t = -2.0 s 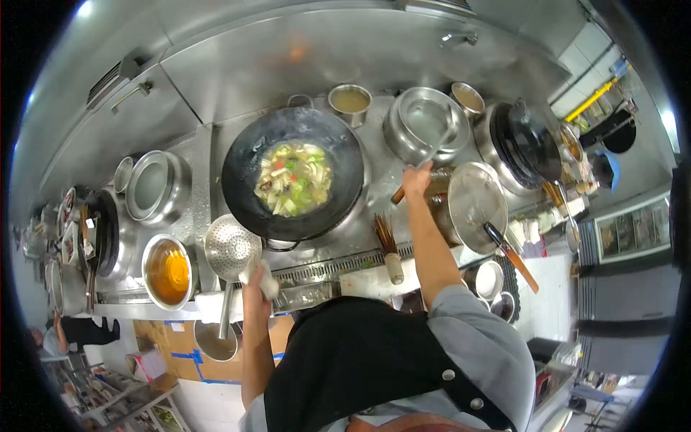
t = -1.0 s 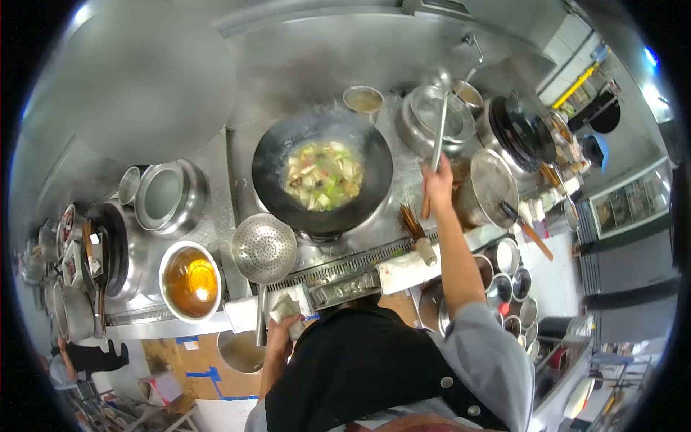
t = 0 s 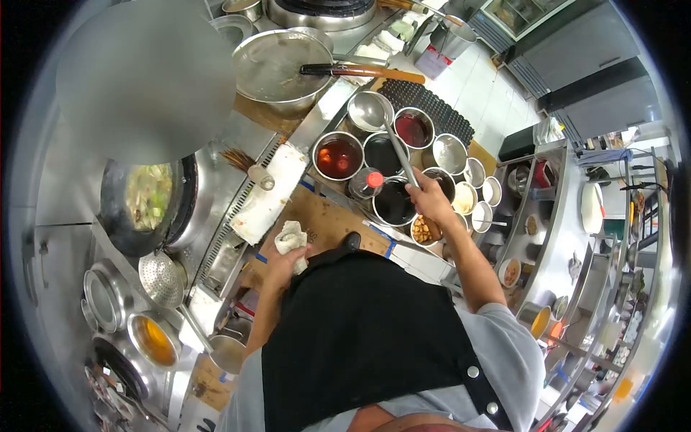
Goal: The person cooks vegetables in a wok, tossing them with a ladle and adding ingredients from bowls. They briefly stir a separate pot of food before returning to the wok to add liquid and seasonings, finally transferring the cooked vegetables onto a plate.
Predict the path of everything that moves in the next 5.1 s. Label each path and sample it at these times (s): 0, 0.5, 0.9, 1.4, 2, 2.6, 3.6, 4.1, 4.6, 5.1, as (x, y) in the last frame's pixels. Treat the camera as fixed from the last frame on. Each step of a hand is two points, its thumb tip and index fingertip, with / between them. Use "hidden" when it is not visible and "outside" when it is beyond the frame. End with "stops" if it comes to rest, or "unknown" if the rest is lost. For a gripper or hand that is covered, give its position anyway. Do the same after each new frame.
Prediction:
black wok: (142, 200) (142, 200) (142, 200) (142, 200) (142, 200) (142, 200) (141, 190) (144, 218) (175, 249) (311, 310)
steel ladle with wooden handle: (401, 157) (405, 153) (403, 156) (396, 159) (161, 208) (161, 200) (161, 196) (162, 243) (219, 283) (346, 380)
white cloth: (292, 241) (299, 250) (298, 253) (280, 261) (178, 295) (168, 288) (158, 251) (162, 295) (181, 333) (274, 384)
left hand: (305, 249)/(300, 237) (314, 256)/(304, 244) (312, 258)/(304, 249) (292, 266)/(284, 257) (181, 292)/(183, 286) (164, 283)/(170, 277) (159, 243)/(160, 242) (164, 291)/(164, 290) (188, 332)/(184, 330) (281, 384)/(279, 382)
right hand: (409, 188)/(409, 169) (412, 183)/(410, 167) (408, 183)/(406, 167) (413, 180)/(406, 179) (181, 229)/(176, 208) (178, 224)/(173, 202) (193, 212)/(182, 191) (178, 259)/(170, 234) (245, 311)/(235, 282) (360, 397)/(363, 378)

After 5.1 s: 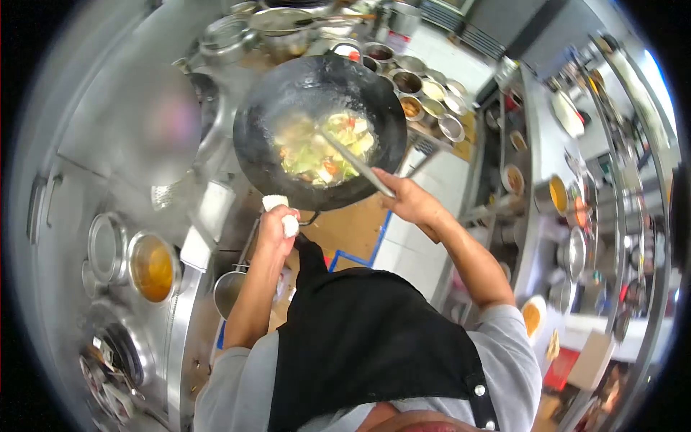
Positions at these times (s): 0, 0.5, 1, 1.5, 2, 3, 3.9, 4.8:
black wok: (320, 134) (411, 190) (416, 209) (409, 201) (437, 260) (495, 293) (488, 295) (411, 239)
steel ladle with wooden handle: (362, 168) (456, 268) (449, 285) (426, 289) (456, 354) (530, 378) (521, 357) (456, 303)
white cloth: (282, 213) (363, 253) (359, 267) (357, 258) (385, 307) (467, 350) (457, 354) (369, 319)
left hand: (290, 209)/(288, 209) (371, 252)/(368, 252) (368, 266)/(365, 263) (364, 259)/(364, 259) (392, 309)/(389, 309) (472, 347)/(471, 348) (461, 352)/(459, 353) (376, 317)/(372, 314)
right hand: (385, 198)/(380, 168) (455, 296)/(462, 270) (444, 314)/(456, 288) (421, 317)/(427, 300) (456, 381)/(450, 369) (522, 389)/(522, 380) (508, 379)/(516, 363) (455, 344)/(466, 324)

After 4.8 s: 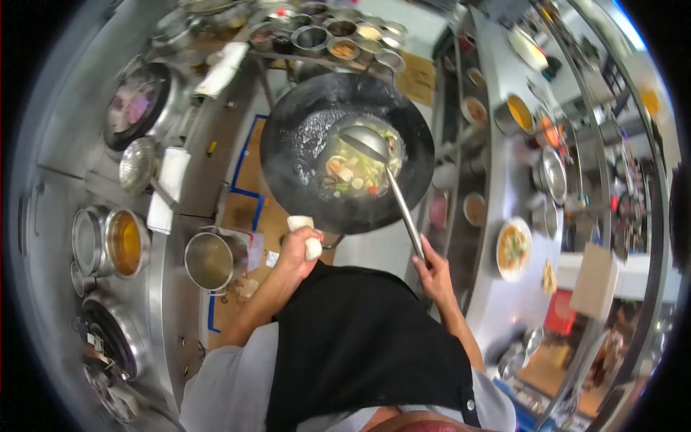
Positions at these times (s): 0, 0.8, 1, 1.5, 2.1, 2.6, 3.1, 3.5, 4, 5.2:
black wok: (347, 153) (140, 94) (138, 88) (134, 86) (135, 83) (134, 85) (127, 90) (119, 98) stops
steel ladle with wooden handle: (405, 211) (288, 11) (303, 6) (298, 8) (296, 10) (292, 5) (229, 15) (149, 73) (150, 87) (153, 80)
white cloth: (307, 234) (139, 152) (140, 133) (145, 120) (143, 116) (141, 118) (138, 123) (133, 124) (144, 160) (133, 129)
left hand: (314, 232)/(310, 230) (142, 142)/(141, 146) (142, 125)/(143, 129) (144, 115)/(148, 116) (141, 111)/(144, 113) (141, 111)/(142, 114) (139, 116)/(137, 120) (131, 117)/(133, 119) (142, 151)/(147, 153) (134, 124)/(134, 124)
right hand: (415, 260)/(423, 235) (299, 16)/(288, 18) (305, 10)/(303, 13) (300, 13)/(303, 12) (299, 13)/(301, 14) (296, 6)/(295, 9) (240, 9)/(237, 17) (160, 75)/(157, 73) (154, 90)/(151, 88) (168, 79)/(163, 74)

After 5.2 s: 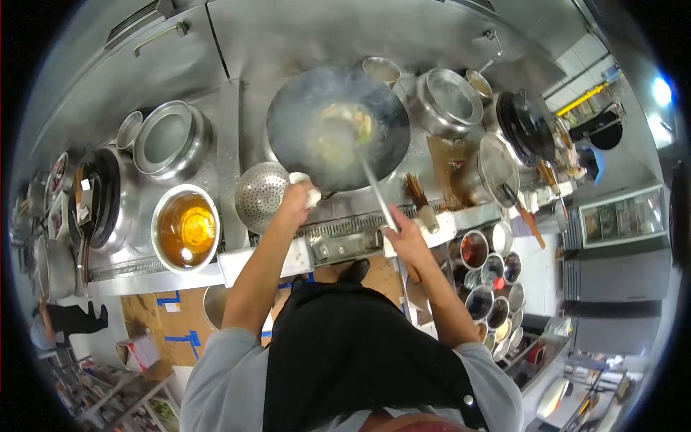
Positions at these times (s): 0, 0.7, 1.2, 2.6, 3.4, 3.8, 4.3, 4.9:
black wok: (338, 130) (336, 267) (388, 408) outside outside outside outside outside
steel ladle with wooden handle: (378, 194) (412, 311) outside outside outside outside outside outside
white cloth: (306, 188) (269, 300) (309, 401) outside outside outside outside outside
left hand: (312, 185)/(311, 184) (279, 304)/(278, 301) (316, 403)/(315, 403) outside outside outside outside outside
right hand: (386, 230)/(391, 205) (399, 349)/(412, 327) outside outside outside outside outside outside

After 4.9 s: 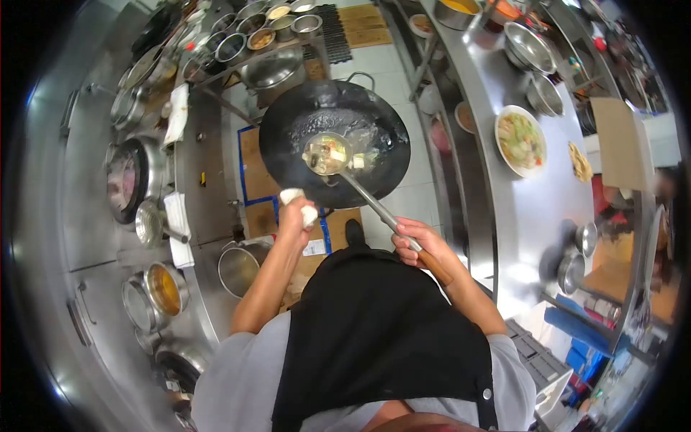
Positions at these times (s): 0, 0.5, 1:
black wok: (335, 144) (438, 141) (472, 136)
steel ladle with wooden handle: (380, 212) (546, 211) (553, 200)
white cloth: (300, 204) (380, 209) (419, 202)
left hand: (307, 199)/(305, 197) (389, 205)/(385, 204) (428, 199)/(424, 198)
right hand: (401, 225)/(387, 220) (541, 238)/(538, 220) (545, 224)/(554, 207)

